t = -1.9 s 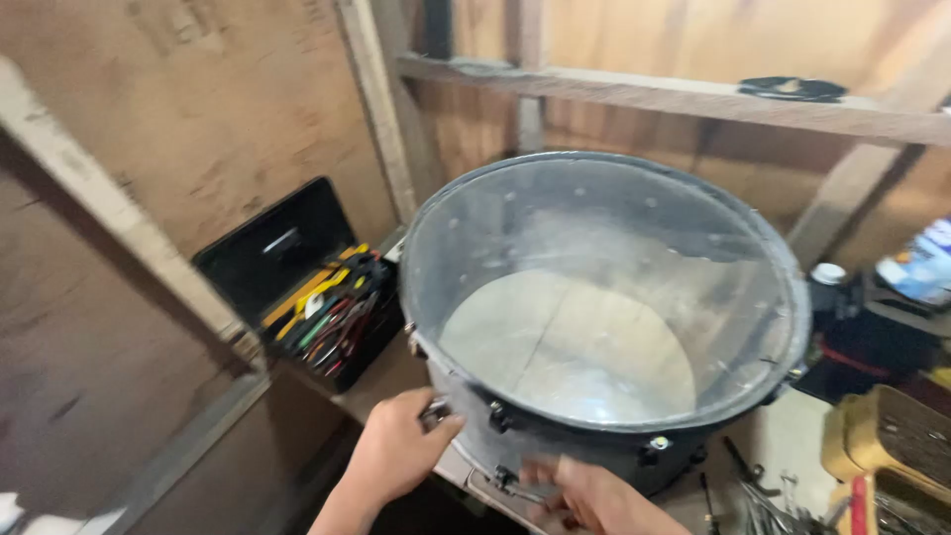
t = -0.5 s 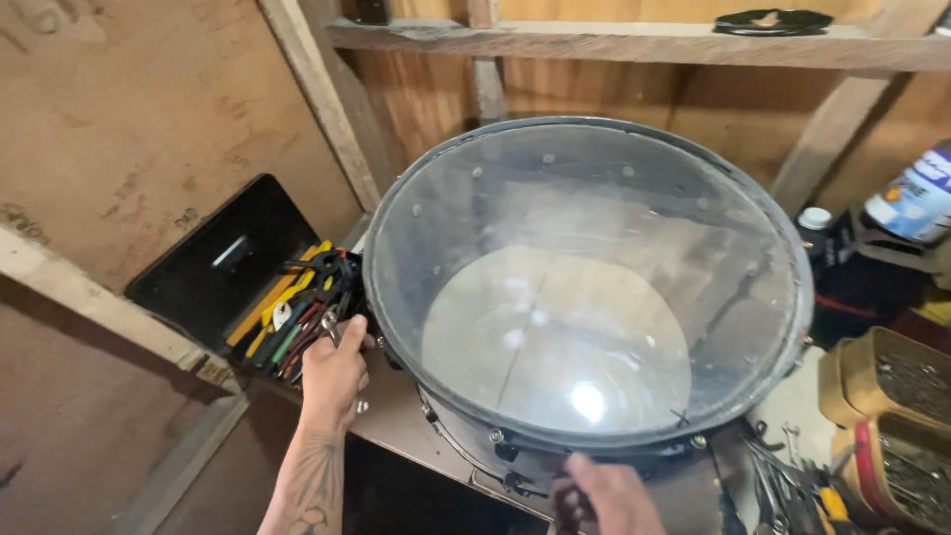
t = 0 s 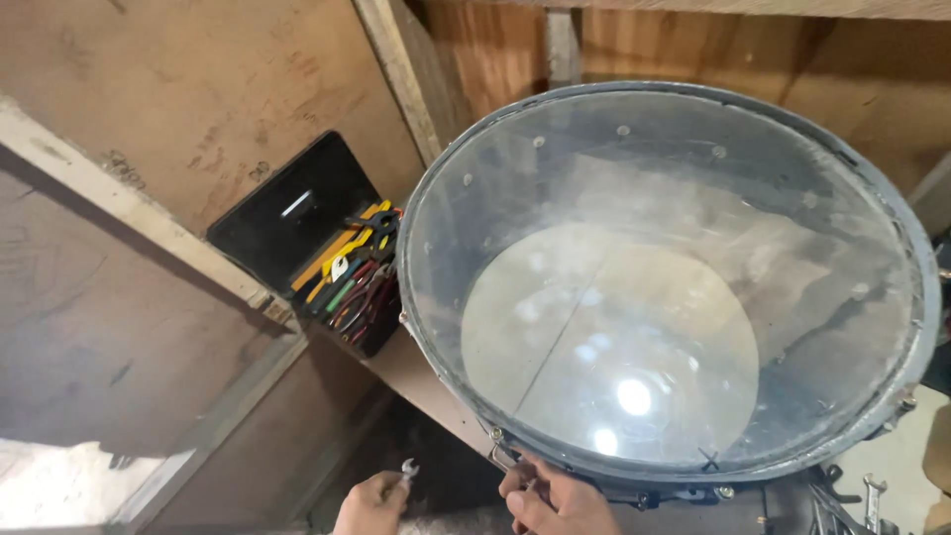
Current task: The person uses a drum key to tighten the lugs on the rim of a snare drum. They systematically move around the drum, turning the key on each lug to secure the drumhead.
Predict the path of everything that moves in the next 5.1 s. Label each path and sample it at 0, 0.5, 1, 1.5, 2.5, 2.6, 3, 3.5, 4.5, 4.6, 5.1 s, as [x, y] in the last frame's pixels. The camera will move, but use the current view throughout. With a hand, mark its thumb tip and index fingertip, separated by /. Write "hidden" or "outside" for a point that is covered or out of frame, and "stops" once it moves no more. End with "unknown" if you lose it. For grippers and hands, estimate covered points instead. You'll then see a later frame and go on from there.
silver combination wrench: [398, 490] [495, 509] [546, 500] [433, 439] [439, 456] [430, 438] [482, 461] [482, 457] [441, 448] [463, 513] [544, 491]
left hand: [400, 482]/[402, 480] [491, 468]/[498, 468] [522, 455]/[533, 466] [469, 452]/[457, 434] [484, 459]/[482, 453] [451, 432]/[440, 424] [500, 454]/[493, 443] [497, 451]/[483, 437] [467, 444]/[452, 442] [478, 458]/[474, 461] [509, 438]/[517, 444]
right hand: [517, 497]/[511, 444] [529, 491]/[523, 458] [580, 440]/[513, 470] [595, 423]/[521, 461] [571, 436]/[518, 463] [572, 433]/[515, 453] [567, 431]/[515, 454] [567, 432]/[520, 459] [564, 435]/[511, 453] [565, 437]/[512, 452] [557, 443]/[498, 461]

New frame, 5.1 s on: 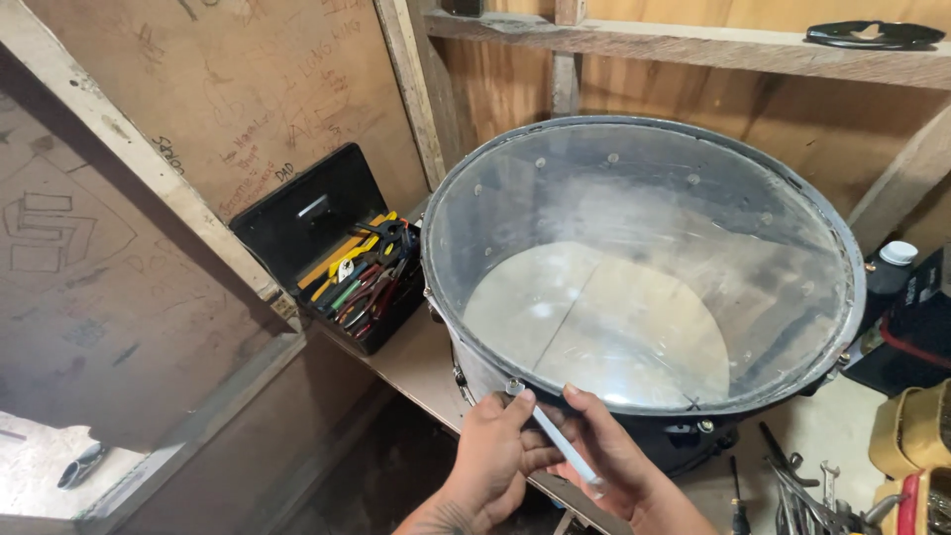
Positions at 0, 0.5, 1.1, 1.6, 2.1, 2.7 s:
silver combination wrench: [554, 435] [456, 403] [528, 447] [484, 445] [522, 448] [522, 449]
left hand: [524, 390]/[530, 400] [488, 396]/[475, 389] [513, 384]/[520, 389] [497, 407]/[489, 410] [513, 391]/[522, 397] [521, 408]/[516, 418]

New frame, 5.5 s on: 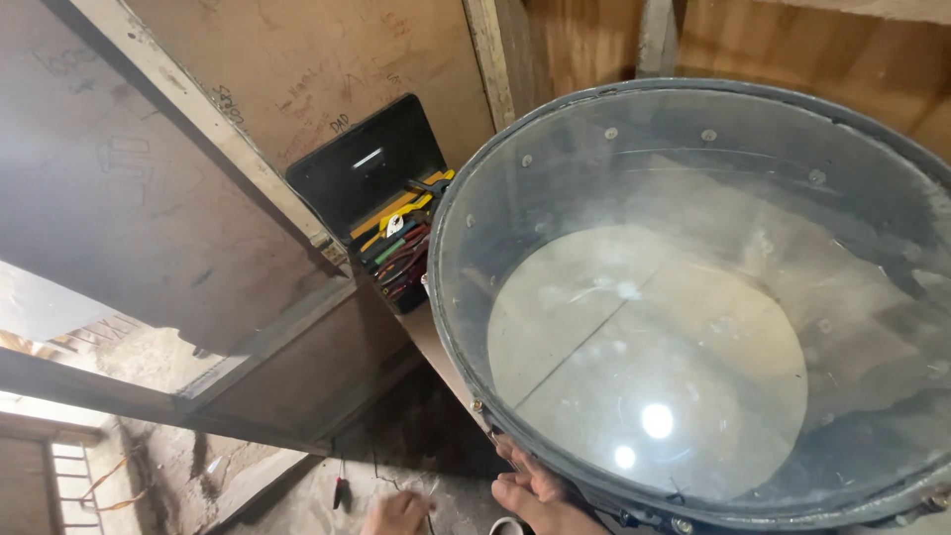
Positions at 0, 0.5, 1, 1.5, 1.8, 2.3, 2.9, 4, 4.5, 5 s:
silver combination wrench: hidden [482, 486] [480, 484] [511, 475] [428, 402] [472, 483] [426, 439] [428, 391] [506, 475] [422, 430]
right hand: [501, 485]/[508, 433] [562, 430]/[498, 437] [538, 438]/[479, 434] [547, 434]/[501, 439] [546, 430]/[492, 436] [541, 432]/[488, 431] [540, 430]/[490, 435] [545, 425]/[496, 429] [540, 433]/[491, 438] [543, 427]/[493, 429]

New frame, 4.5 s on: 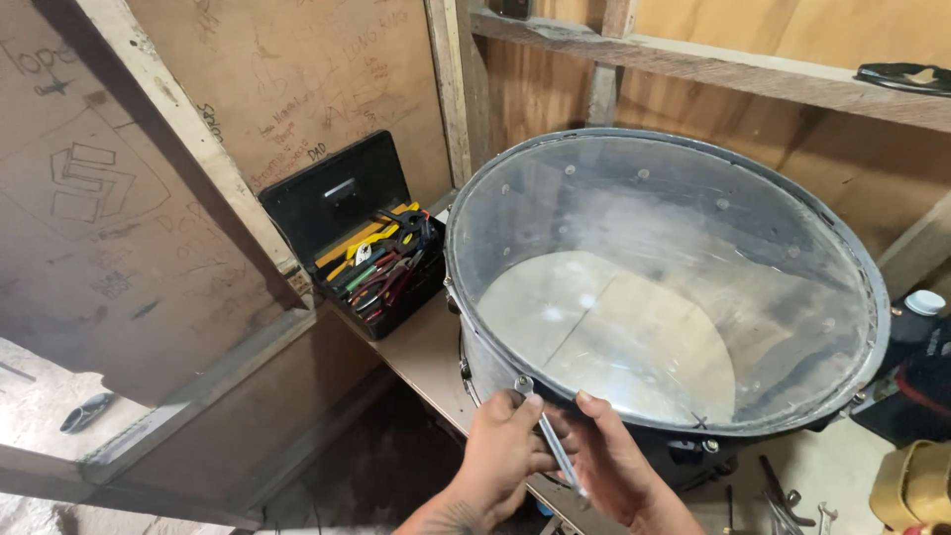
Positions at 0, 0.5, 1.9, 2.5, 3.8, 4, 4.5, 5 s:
large dark drum with clear head: [663, 302] [663, 302] [663, 302] [663, 302] [561, 252] [570, 283] [573, 291] [595, 300]
silver combination wrench: [554, 443] [468, 414] [473, 376] [433, 349] [408, 276] [405, 267] [400, 288] [431, 336]
left hand: [534, 398]/[541, 407] [504, 394]/[511, 397] [497, 389]/[488, 384] [455, 358]/[441, 356] unknown
right hand: [583, 398]/[531, 415] [581, 395]/[528, 410] [585, 395]/[528, 406] [834, 515]/[791, 502] [654, 444]/[626, 481] [627, 446]/[594, 470] [565, 418]/[531, 455] [579, 409]/[536, 433]

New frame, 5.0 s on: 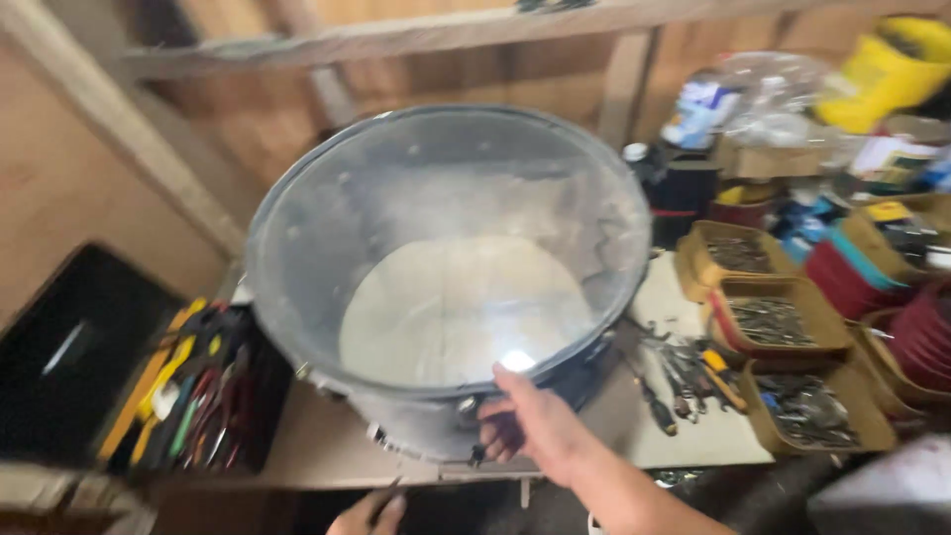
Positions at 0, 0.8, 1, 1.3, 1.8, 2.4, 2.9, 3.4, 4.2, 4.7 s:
large dark drum with clear head: [449, 276] [489, 260] stops
silver combination wrench: [320, 413] [504, 465] [437, 479] [426, 442] [503, 475] [524, 427] [420, 440] [519, 447] [409, 454] [515, 423]
right hand: [499, 372]/[478, 419] [508, 374]/[474, 425] [508, 378]/[477, 429] [511, 380]/[480, 429] [520, 370]/[483, 421] [519, 381]/[508, 431] [511, 373]/[473, 408] [511, 372]/[480, 412] [511, 368]/[472, 409] [509, 372]/[484, 414]

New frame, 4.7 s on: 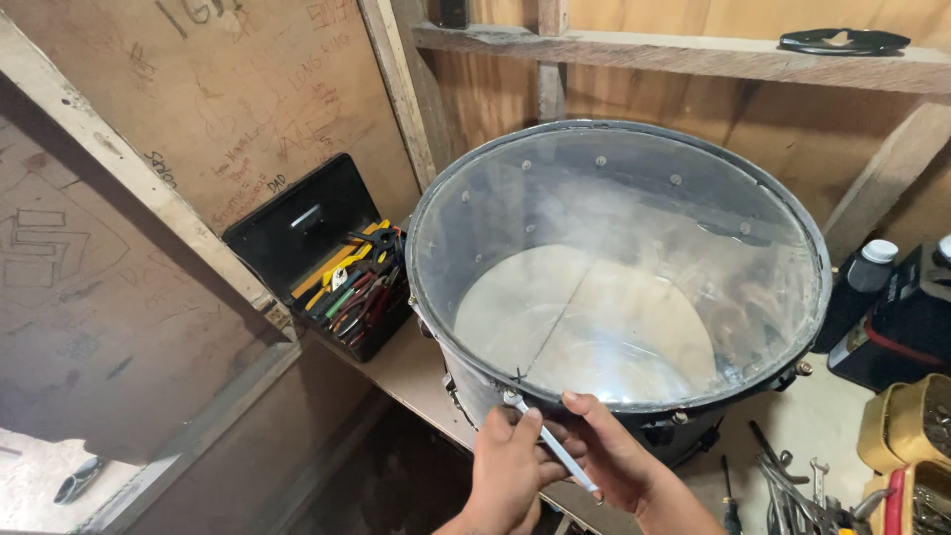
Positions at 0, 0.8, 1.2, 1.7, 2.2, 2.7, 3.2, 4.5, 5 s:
silver combination wrench: [554, 447] [494, 459] [555, 443] [463, 394] [479, 474] [538, 459] [534, 462] [471, 394] [542, 453]
left hand: [535, 414]/[538, 417] [507, 433]/[507, 439] [534, 412]/[538, 415] [487, 399]/[483, 397] [500, 456]/[502, 456] [527, 423]/[530, 424] [533, 421]/[533, 415] [498, 401]/[494, 399] [534, 421]/[541, 426]
right hand: [574, 401]/[535, 423] [573, 398]/[524, 413] [583, 410]/[544, 431] [572, 395]/[524, 406] stops

